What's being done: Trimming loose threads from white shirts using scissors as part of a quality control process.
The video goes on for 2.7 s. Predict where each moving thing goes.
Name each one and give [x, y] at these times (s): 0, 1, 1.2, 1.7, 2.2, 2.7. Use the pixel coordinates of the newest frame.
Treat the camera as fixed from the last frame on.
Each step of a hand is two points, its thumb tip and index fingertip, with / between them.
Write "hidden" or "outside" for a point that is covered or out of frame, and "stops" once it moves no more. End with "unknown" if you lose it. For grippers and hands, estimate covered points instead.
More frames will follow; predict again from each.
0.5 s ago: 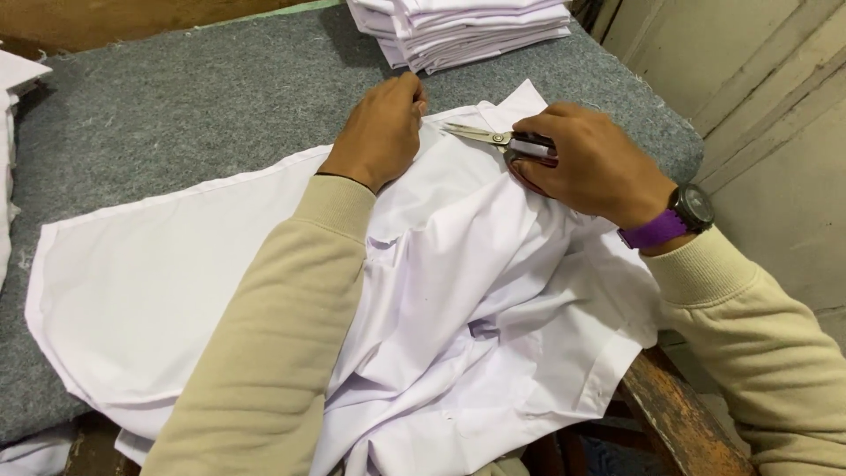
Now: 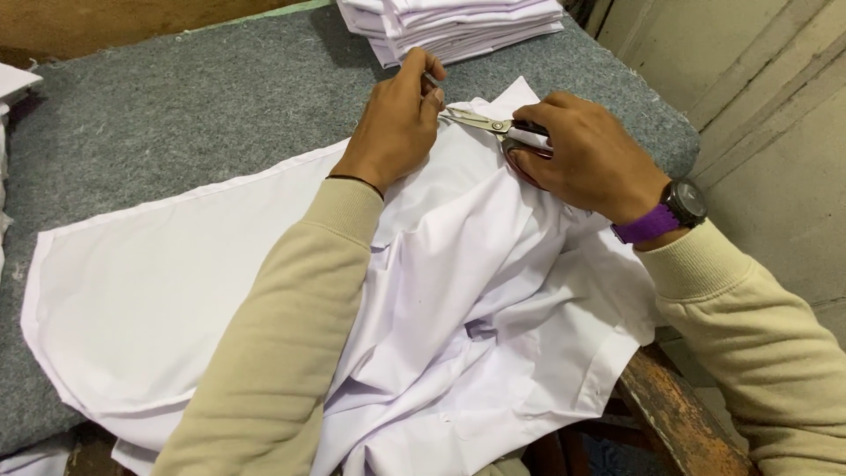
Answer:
metal scissors with dark handles: [502, 127] [485, 125] [482, 117] [439, 133] [426, 140] [418, 137]
left hand: [434, 92]/[439, 81] [410, 77]/[426, 73] [381, 73]/[391, 61] [393, 73]/[397, 70] [403, 90]/[409, 85] [404, 89]/[407, 82]
right hand: [517, 154]/[516, 116] [497, 143]/[490, 113] [495, 138]/[487, 110] [459, 156]/[446, 126] [437, 159]/[430, 138] [434, 157]/[426, 142]

